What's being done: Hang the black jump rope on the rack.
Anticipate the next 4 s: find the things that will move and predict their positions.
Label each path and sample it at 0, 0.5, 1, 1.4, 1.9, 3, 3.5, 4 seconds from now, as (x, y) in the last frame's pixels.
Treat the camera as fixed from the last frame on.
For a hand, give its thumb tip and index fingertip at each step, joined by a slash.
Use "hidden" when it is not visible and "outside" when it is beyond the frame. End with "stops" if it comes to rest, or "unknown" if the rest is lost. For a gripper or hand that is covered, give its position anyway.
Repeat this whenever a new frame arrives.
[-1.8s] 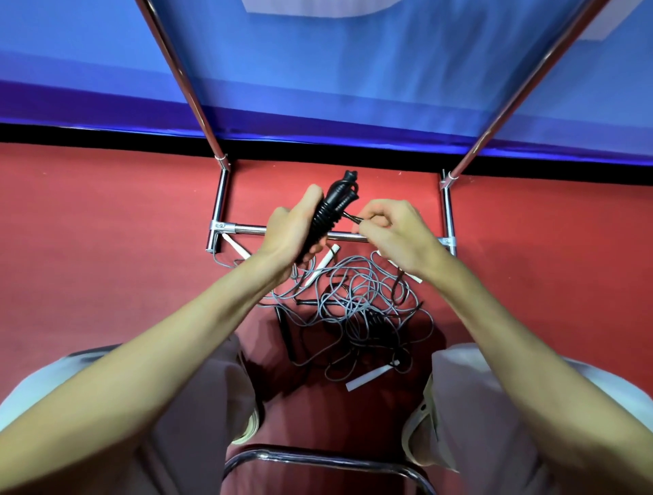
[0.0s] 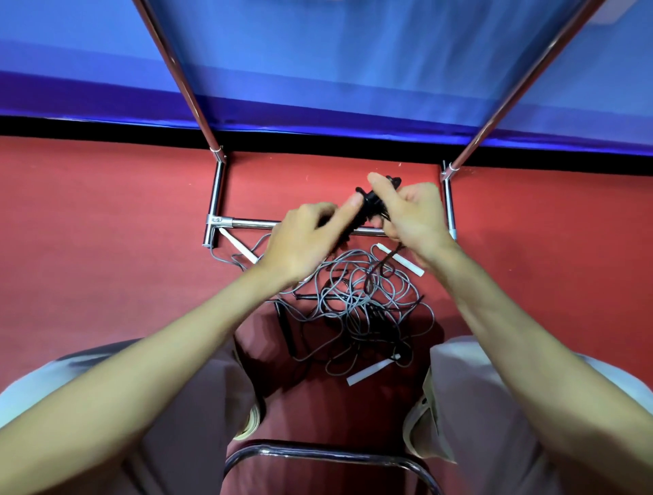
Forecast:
black jump rope: (359, 209) (347, 219) (306, 190) (337, 225) (351, 287) (322, 231) (347, 232) (354, 227)
left hand: (363, 191)/(350, 233) (347, 185)/(355, 217) (297, 159)/(307, 205) (325, 206)/(308, 235) (376, 298)/(321, 289) (327, 191)/(333, 246) (342, 231)/(322, 246) (349, 252)/(327, 236)
right hand: (369, 174)/(379, 221) (362, 172)/(366, 221) (360, 207)/(363, 223) (350, 210)/(349, 241) (366, 267)/(381, 285) (364, 204)/(361, 234) (373, 211)/(365, 251) (352, 200)/(374, 229)

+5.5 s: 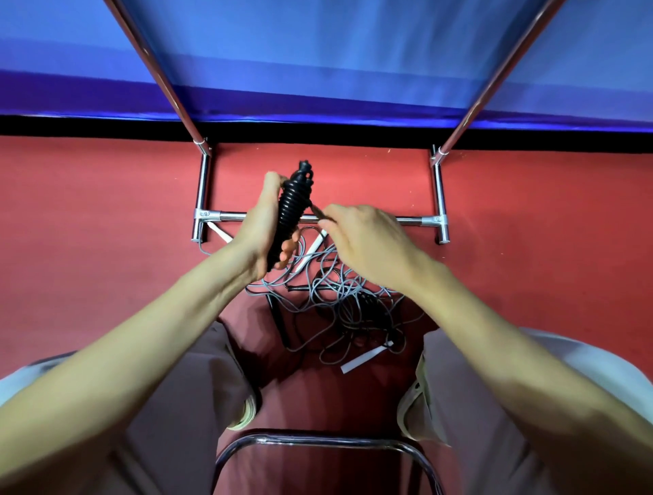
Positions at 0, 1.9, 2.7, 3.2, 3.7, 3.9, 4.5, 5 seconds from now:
black jump rope: (291, 209) (336, 300) (319, 235) (291, 220) (318, 243) (323, 230) (331, 199) (339, 191)
left hand: (286, 177)/(296, 223) (358, 302)/(319, 313) (328, 181)/(334, 253) (288, 172)/(304, 221) (319, 199)/(325, 252) (324, 199)/(340, 198) (342, 205)/(331, 177) (363, 201)/(356, 142)
right hand: (322, 218)/(333, 231) (329, 251)/(361, 269) (343, 207)/(345, 227) (327, 222)/(336, 232) (352, 222)/(361, 240) (363, 216)/(364, 236) (343, 163)/(344, 207) (351, 162)/(371, 192)

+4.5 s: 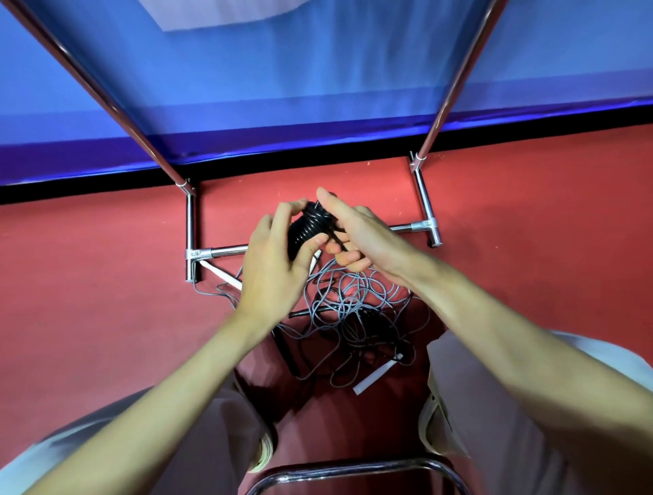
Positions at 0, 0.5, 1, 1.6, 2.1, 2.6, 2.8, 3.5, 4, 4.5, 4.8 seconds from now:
black jump rope: (308, 229) (313, 221) (283, 211) (280, 217) (303, 227) (309, 210) (310, 209) (318, 241) (315, 240) (307, 242) (306, 248)
left hand: (321, 233)/(306, 206) (338, 228)/(322, 172) (283, 173)/(284, 193) (271, 169)/(277, 194) (298, 191)/(308, 201) (307, 188)/(317, 180) (304, 186)/(314, 177) (313, 190)/(312, 196) (312, 192)/(311, 193) (302, 190)/(300, 195) (303, 192)/(300, 200)
right hand: (313, 192)/(323, 235) (322, 191)/(344, 218) (323, 185)/(306, 212) (302, 209)/(308, 174) (316, 196)/(308, 183) (325, 187)/(318, 169) (324, 185)/(318, 165) (324, 191)/(316, 194) (319, 196)/(322, 173) (314, 201)/(310, 181) (312, 208)/(308, 183)

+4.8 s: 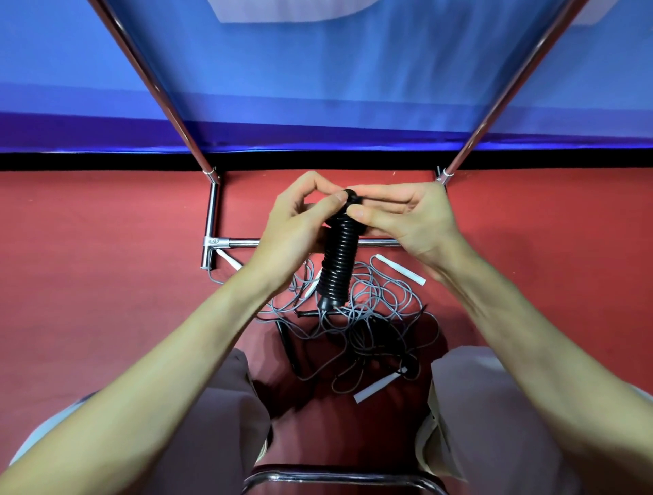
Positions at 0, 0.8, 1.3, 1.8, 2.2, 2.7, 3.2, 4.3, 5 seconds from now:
black jump rope: (340, 252) (342, 260) (343, 263) (350, 272) (367, 307) (397, 294) (551, 360) hidden hidden
left hand: (345, 196)/(341, 204) (349, 213)/(353, 208) (337, 211)/(337, 209) (336, 215)/(339, 220) (348, 248)/(351, 257) (333, 211)/(326, 260) unknown
right hand: (351, 213)/(350, 187) (355, 221)/(360, 206) (347, 204)/(352, 202) (352, 218)/(357, 209) (356, 239)/(361, 232) (369, 237)/(363, 211) unknown

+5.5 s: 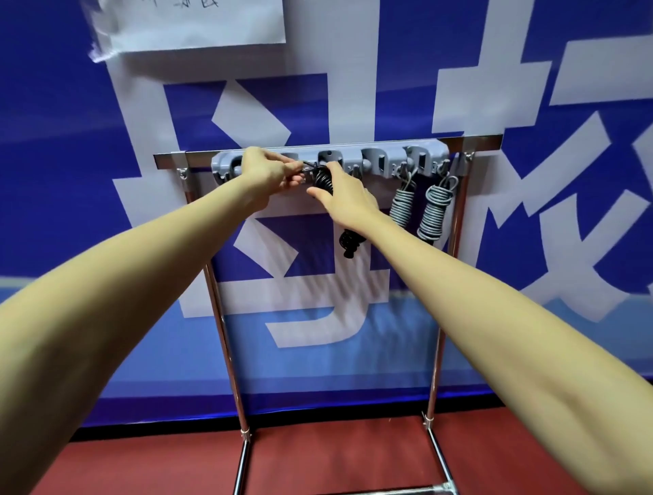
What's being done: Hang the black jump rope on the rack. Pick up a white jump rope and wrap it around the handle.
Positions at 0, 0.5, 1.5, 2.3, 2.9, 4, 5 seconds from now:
black jump rope: (326, 184) (312, 211) (300, 396) stops
white-handled jump rope with gray cord: outside outside outside outside outside (343, 471) (314, 399)
left hand: (301, 167)/(300, 172) (289, 175)/(294, 182) (251, 411)/(256, 418) outside outside (317, 381)/(332, 385) (275, 413)/(292, 432)
right hand: (310, 186)/(326, 167) (308, 191)/(325, 182) (350, 407)/(355, 382) outside outside/(371, 486) outside (372, 403)/(347, 435)

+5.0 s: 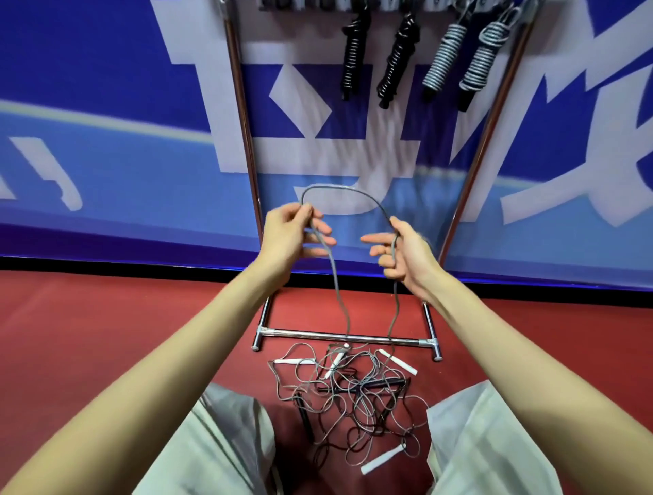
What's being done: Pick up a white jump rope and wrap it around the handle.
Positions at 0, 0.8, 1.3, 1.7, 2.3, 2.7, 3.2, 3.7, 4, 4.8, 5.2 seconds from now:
white-handled jump rope with gray cord: (342, 190) (378, 255) (356, 241) (332, 279) (357, 266) (358, 272) (353, 265) (342, 283) (348, 286) (354, 308) (340, 322)
left hand: (307, 204)/(320, 218) (334, 299)/(349, 290) (329, 280)/(332, 296) (309, 208)/(318, 218) (308, 264)/(320, 258) (355, 353)/(362, 339) (359, 321)/(367, 334) (331, 252)/(340, 265) (332, 222)/(343, 236) (354, 327)/(358, 321) (352, 325)/(342, 320)
right hand: (387, 219)/(362, 240) (369, 218)/(358, 231) (386, 198)/(370, 210) (352, 310)/(334, 292) (356, 249)/(351, 254) (362, 214)/(358, 223) (374, 190)/(369, 197) (382, 334)/(354, 319) (338, 360)/(334, 361) (352, 273)/(346, 286) (370, 244)/(362, 260)

